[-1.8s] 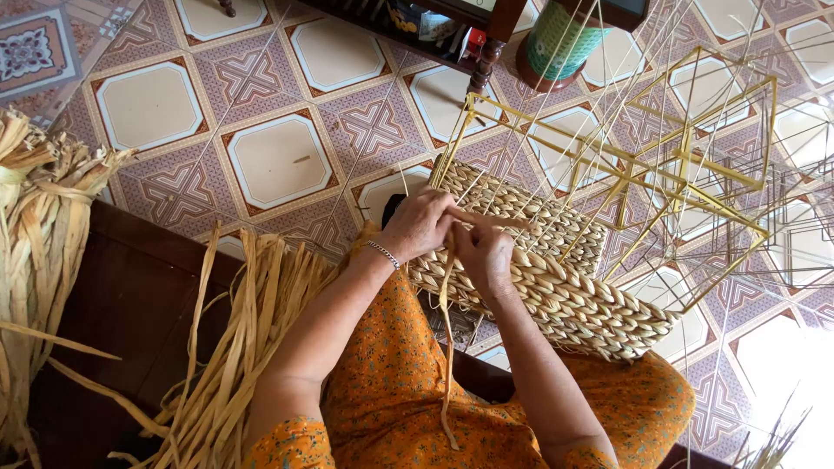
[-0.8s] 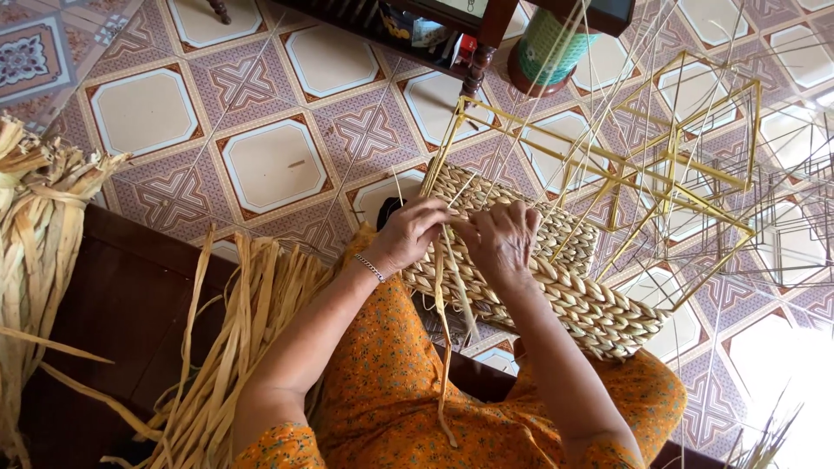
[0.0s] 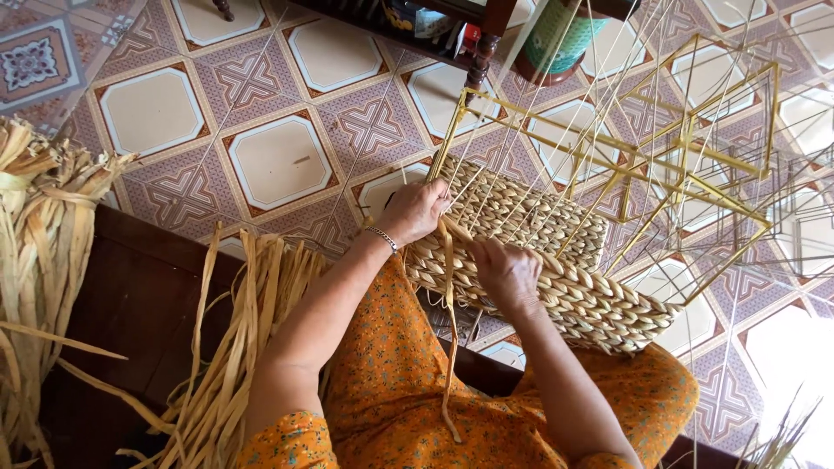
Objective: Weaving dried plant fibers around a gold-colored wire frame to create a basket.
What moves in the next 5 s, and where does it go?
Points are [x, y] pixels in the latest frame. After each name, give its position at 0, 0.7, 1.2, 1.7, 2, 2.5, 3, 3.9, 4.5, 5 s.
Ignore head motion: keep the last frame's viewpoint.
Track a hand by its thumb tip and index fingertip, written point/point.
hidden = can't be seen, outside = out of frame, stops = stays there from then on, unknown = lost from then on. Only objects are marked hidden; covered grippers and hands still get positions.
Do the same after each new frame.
partly woven basket on gold wire frame: [558, 238] [551, 233] [547, 232] [550, 231] [553, 233] [551, 231] [550, 233] [532, 230] [510, 230] [517, 231]
dried fiber strand with curled tip: [452, 326] [499, 255] [563, 251] [536, 285] [538, 312] [541, 314] [521, 316] [512, 306] [511, 288] [492, 316]
long dried fiber strand: hidden hidden hidden hidden hidden hidden hidden hidden [211, 343] [322, 323]
left hand: [450, 199]/[440, 198] [451, 204]/[459, 207] [473, 243]/[448, 228] [456, 224]/[449, 221] [461, 205]/[458, 190] [466, 212]/[475, 213] [485, 225]/[478, 224] [473, 198]/[464, 180] [248, 265]/[236, 268] [367, 259]/[361, 245]
right hand: [476, 238]/[484, 261] [500, 252]/[496, 255] [526, 232]/[538, 245] [492, 231]/[507, 234] [497, 247]/[506, 253] [507, 238]/[515, 242] [514, 230]/[531, 247] [499, 238]/[517, 253] [499, 235]/[520, 246] [456, 247]/[457, 231]

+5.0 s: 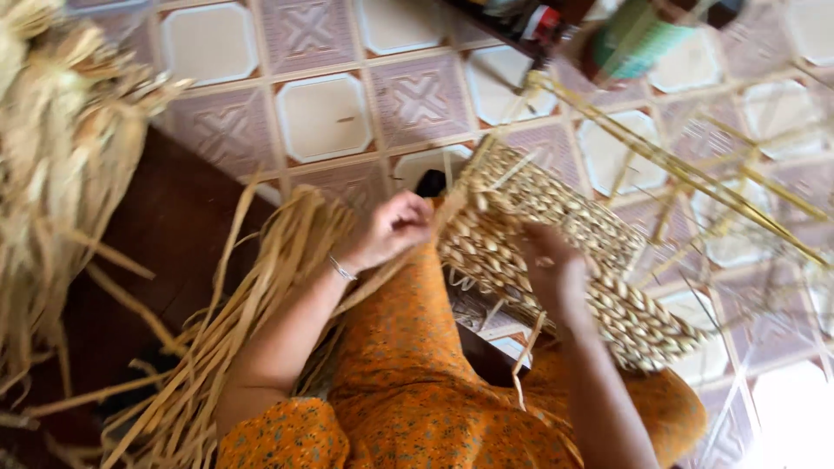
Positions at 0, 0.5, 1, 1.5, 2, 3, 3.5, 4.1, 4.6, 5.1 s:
partly woven basket on gold wire frame: [589, 241] [606, 245] [615, 248] [614, 252] [615, 249] [615, 249] [615, 248] [619, 254] [616, 250] [611, 249]
dried fiber strand with curled tip: [541, 319] [556, 304] [538, 242] [524, 237] [567, 260] [564, 286] [569, 285] hidden hidden hidden
long dried fiber strand: [371, 284] [651, 238] [570, 245] [562, 246] [626, 290] [683, 276] [629, 298] [623, 321] [724, 322] [747, 311]
left hand: [429, 232]/[426, 218] [528, 215]/[529, 203] [520, 219]/[523, 220] [518, 228]/[509, 231] [529, 202]/[543, 189] [542, 259]/[526, 241] [541, 227]/[551, 226] [556, 208]/[578, 185] [541, 254]/[567, 237] [547, 244]/[558, 247]
right hand: [520, 242]/[525, 227] [828, 273]/[800, 273] [548, 230]/[553, 237] [527, 218]/[543, 233] [614, 286]/[611, 280] [605, 240]/[606, 253] [576, 246]/[584, 257] [564, 288]/[591, 273] [627, 263]/[635, 268] [615, 249]/[631, 262]

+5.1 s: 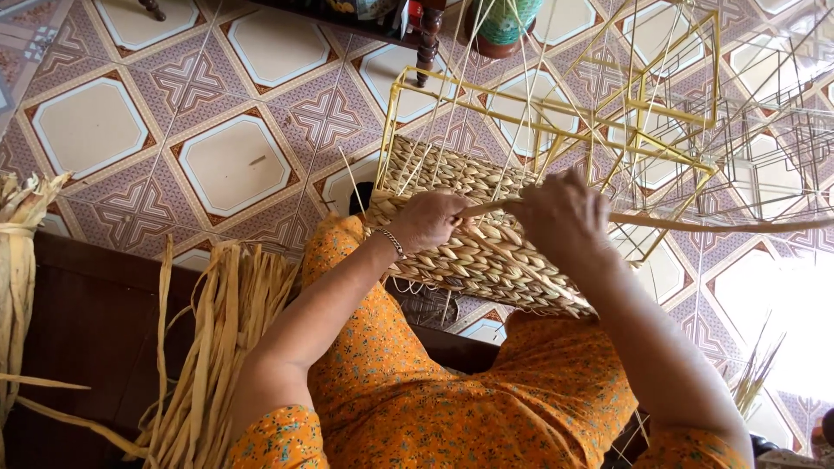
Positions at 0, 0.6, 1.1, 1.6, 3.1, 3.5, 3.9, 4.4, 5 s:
long dried fiber strand: [632, 220] [564, 242] [559, 262] [547, 250] [574, 227] [543, 241] [542, 259] [561, 259] [634, 250]
left hand: [456, 221]/[467, 220] [472, 208]/[466, 208] [466, 202]/[460, 199] [470, 202]/[475, 212] [482, 204]/[476, 205] [472, 222]/[473, 216] [477, 211]/[476, 199] [496, 219]/[501, 215] [516, 239]/[492, 234]
right hand: [507, 205]/[526, 211] [515, 234]/[524, 230] [488, 230]/[506, 240] [523, 244]/[528, 242] [622, 244]/[637, 249] [500, 228]/[507, 223] [505, 230]/[516, 230] [537, 244]/[530, 243] [543, 232]/[557, 244]

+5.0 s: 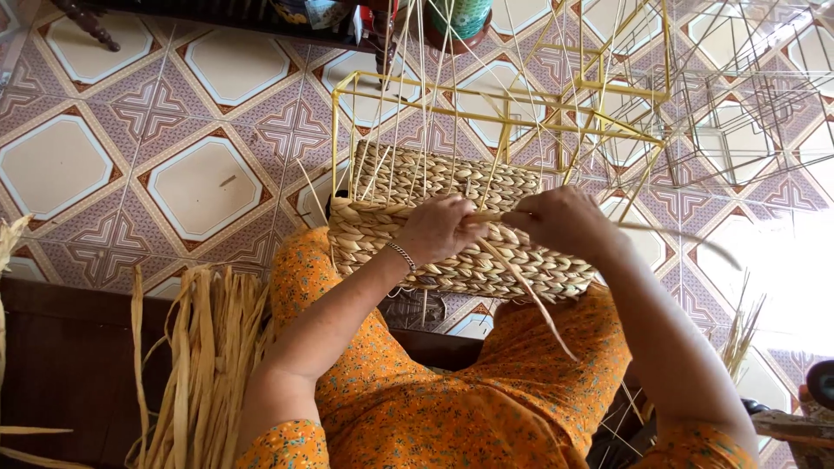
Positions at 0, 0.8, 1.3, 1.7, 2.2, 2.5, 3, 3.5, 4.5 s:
long dried fiber strand: [599, 225] [530, 257] [529, 206] [571, 217] [489, 163] [493, 169] [513, 238] [543, 235] [537, 242]
left hand: [487, 229]/[464, 226] [470, 197]/[463, 188] [466, 219]/[483, 210] [489, 218]/[503, 201] [464, 198]/[470, 196] [466, 211]/[473, 201] [490, 203]/[474, 207] [318, 228]/[317, 220] [360, 283]/[356, 262]
right hand: [510, 219]/[526, 229] [496, 232]/[507, 225] [529, 201]/[542, 201] [537, 215]/[547, 220] [495, 198]/[497, 193] [496, 193]/[501, 174] [529, 239]/[522, 246] [582, 236]/[577, 238] [526, 269]/[526, 273]

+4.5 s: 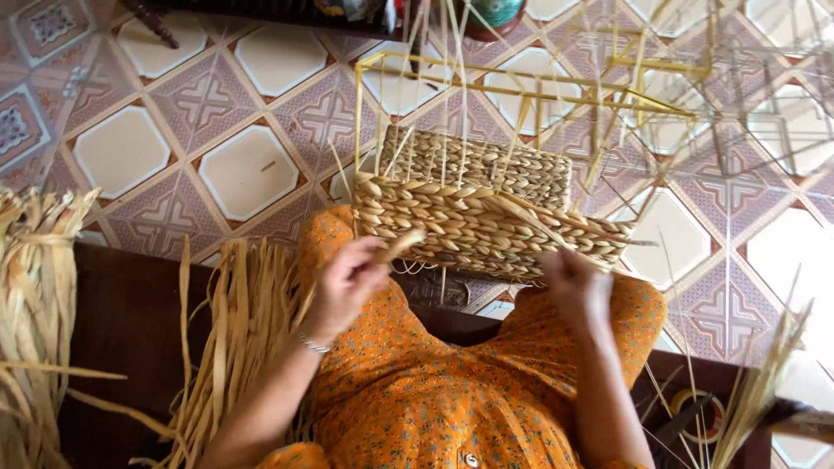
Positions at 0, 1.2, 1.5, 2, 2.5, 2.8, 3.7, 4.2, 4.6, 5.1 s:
long dried fiber strand: [560, 228] [564, 241] [548, 256] [572, 240] hidden hidden [564, 281] [560, 293] [561, 286] [562, 278]
long tapered dried fiber strand: [371, 264] [660, 217] [584, 229] [615, 249] [603, 252] [650, 215] [598, 225] [599, 256] [595, 243] [666, 251]
left hand: [379, 264]/[375, 244] [496, 216]/[503, 209] [501, 217]/[500, 212] [487, 214]/[492, 212] [503, 210]/[531, 188] [507, 224]/[521, 212] [515, 217]/[518, 206] [516, 196]/[512, 193] [518, 191]/[527, 184] [521, 224]/[541, 212]
right hand: [548, 256]/[549, 260] outside [563, 204]/[569, 199] [503, 209]/[517, 207] [554, 228]/[565, 230] [564, 212]/[567, 212] [555, 221]/[563, 221] [544, 231]/[556, 237] [541, 250]/[559, 227] [570, 217]/[574, 215]

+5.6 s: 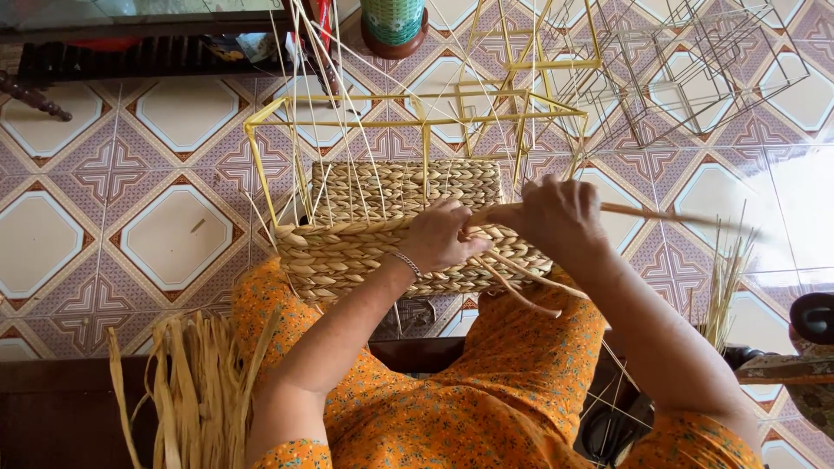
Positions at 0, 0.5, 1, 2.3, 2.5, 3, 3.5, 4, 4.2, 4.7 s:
long tapered dried fiber strand: [606, 208] [647, 208] [567, 247] [541, 261] [560, 211] [558, 313] [548, 312] [563, 320] [619, 301] [619, 190]
left hand: [480, 243]/[462, 237] [466, 214]/[462, 213] [460, 219]/[454, 223] [468, 223]/[486, 217] [474, 243]/[486, 223] [486, 226]/[483, 213] [478, 214]/[470, 217] [482, 203]/[483, 191] [474, 217]/[467, 215] [482, 237]/[488, 234]
right hand: [493, 220]/[538, 208] [549, 217]/[585, 214] [483, 221]/[508, 219] [521, 223]/[523, 219] [507, 212]/[514, 204] [517, 220]/[523, 222] [496, 229]/[504, 230] [501, 260]/[501, 235] [523, 248]/[527, 247] [521, 211]/[512, 206]

